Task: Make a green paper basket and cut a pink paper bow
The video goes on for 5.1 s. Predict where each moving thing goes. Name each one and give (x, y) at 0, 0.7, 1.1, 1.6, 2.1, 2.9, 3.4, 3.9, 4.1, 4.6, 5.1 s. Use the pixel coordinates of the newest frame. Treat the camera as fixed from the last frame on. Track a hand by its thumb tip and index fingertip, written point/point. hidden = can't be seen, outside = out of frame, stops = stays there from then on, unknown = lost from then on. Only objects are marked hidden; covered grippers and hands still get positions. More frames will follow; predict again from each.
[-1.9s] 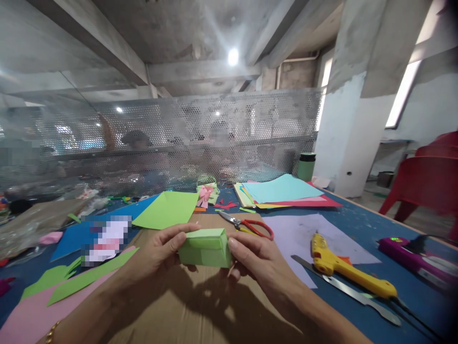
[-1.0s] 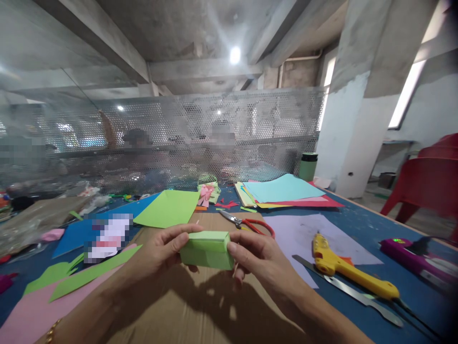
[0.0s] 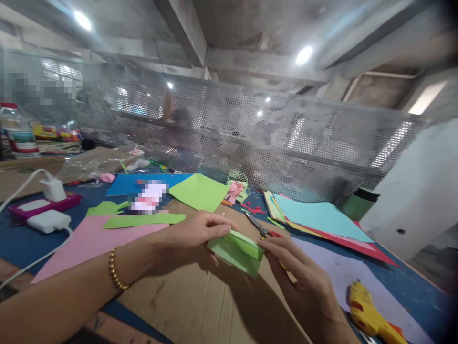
folded green paper basket: (236, 252) (241, 253) (241, 258) (233, 289) (251, 275) (231, 232) stops
long green paper strip: (145, 221) (145, 221) (145, 221) (145, 221) (145, 217) (195, 247) (212, 313) (230, 328) (236, 333) (227, 304) outside
left hand: (236, 232)/(241, 233) (224, 252)/(239, 215) (227, 261)/(242, 215) (172, 321)/(206, 252) (151, 222)/(161, 218) (182, 242)/(183, 252) (171, 314)/(184, 311) (202, 327)/(206, 326) (203, 332)/(207, 326) outside (241, 340)/outside
right hand: (271, 255)/(257, 247) (269, 253)/(261, 235) (263, 249)/(267, 268) (244, 269)/(259, 292) (260, 263)/(255, 258) (245, 239)/(236, 232) outside outside outside outside outside

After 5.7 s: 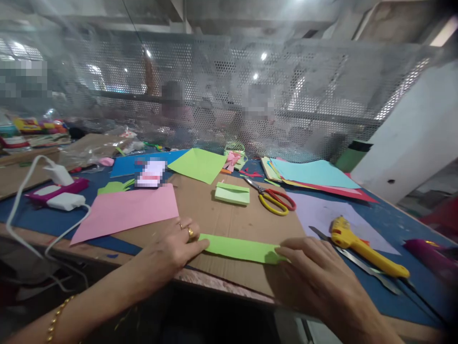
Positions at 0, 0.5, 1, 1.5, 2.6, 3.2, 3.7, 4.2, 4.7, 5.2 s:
long green paper strip: (238, 248) (231, 248) (229, 245) (230, 245) (239, 249) (238, 245) stops
left hand: (196, 243)/(207, 247) (197, 244)/(203, 250) (196, 240)/(201, 250) (200, 234)/(194, 244) (203, 246)/(236, 250) (210, 248)/(242, 245) (211, 254)/(240, 247) (203, 249)/(220, 240) (187, 255)/(203, 237) (206, 244)/(211, 248)
right hand: (286, 261)/(273, 257) (258, 262)/(254, 260) (268, 254)/(263, 268) (261, 247)/(266, 258) (280, 250)/(275, 251) (276, 274)/(256, 259) (269, 274)/(247, 247) (234, 297)/(234, 250) (230, 295)/(234, 252) (265, 262)/(260, 266)

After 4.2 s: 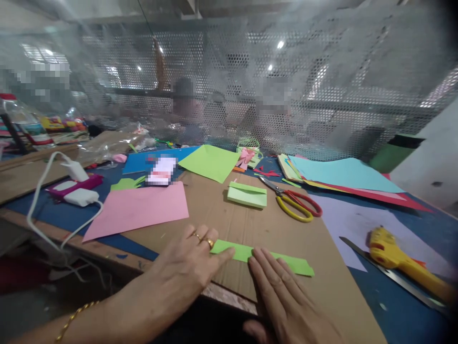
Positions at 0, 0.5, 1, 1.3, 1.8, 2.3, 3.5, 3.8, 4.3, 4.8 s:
long green paper strip: (254, 255) (252, 256) (252, 255) (252, 254) (250, 250) (249, 250) (263, 254) (249, 250) (246, 248) (255, 252)
left hand: (215, 256)/(233, 246) (197, 263)/(215, 243) (218, 251)/(224, 255) (224, 249)/(223, 260) (224, 237)/(225, 245) (225, 237)/(222, 244) (249, 303)/(250, 252) (249, 297)/(245, 246) (233, 296)/(207, 223) (261, 343)/(249, 250)
right hand: (249, 314)/(250, 260) (245, 310)/(250, 262) (286, 276)/(280, 281) (282, 279)/(281, 286) (277, 254)/(280, 270) (273, 244)/(279, 258) (289, 295)/(295, 259) (233, 315)/(250, 251) (233, 305)/(249, 251) (264, 315)/(283, 264)

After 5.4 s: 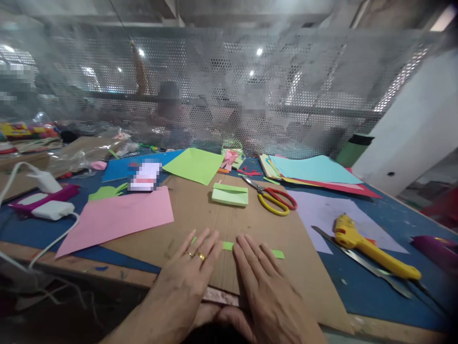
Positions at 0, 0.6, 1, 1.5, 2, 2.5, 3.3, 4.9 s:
folded green paper basket: (230, 195) (230, 195) (230, 195) (232, 196) (238, 198) (238, 198) (237, 203) (236, 248)
long green paper strip: (230, 247) (230, 246) (243, 238) (272, 187) (273, 190) (263, 196) (280, 194) hidden
left hand: (225, 306)/(224, 244) (210, 255)/(199, 242) (212, 228)/(215, 239) (225, 183)/(213, 191) (225, 194)/(217, 198) (227, 199)/(217, 203) (225, 190)/(216, 187) (245, 228)/(246, 232)
right hand: (220, 305)/(235, 247) (268, 262)/(267, 263) (268, 249)/(263, 253) (274, 192)/(265, 204) (271, 194)/(262, 207) (258, 203)/(261, 212) (269, 209)/(261, 203) unknown

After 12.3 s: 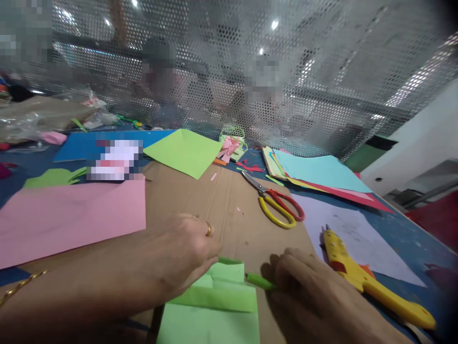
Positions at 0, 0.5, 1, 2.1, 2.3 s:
long green paper strip: (269, 285) (260, 275) (244, 277) (288, 287) (289, 287)
right hand: (275, 281)/(277, 293) (263, 273)/(273, 306) (248, 271)/(255, 289) (247, 273)/(251, 279) (247, 273)/(250, 279)

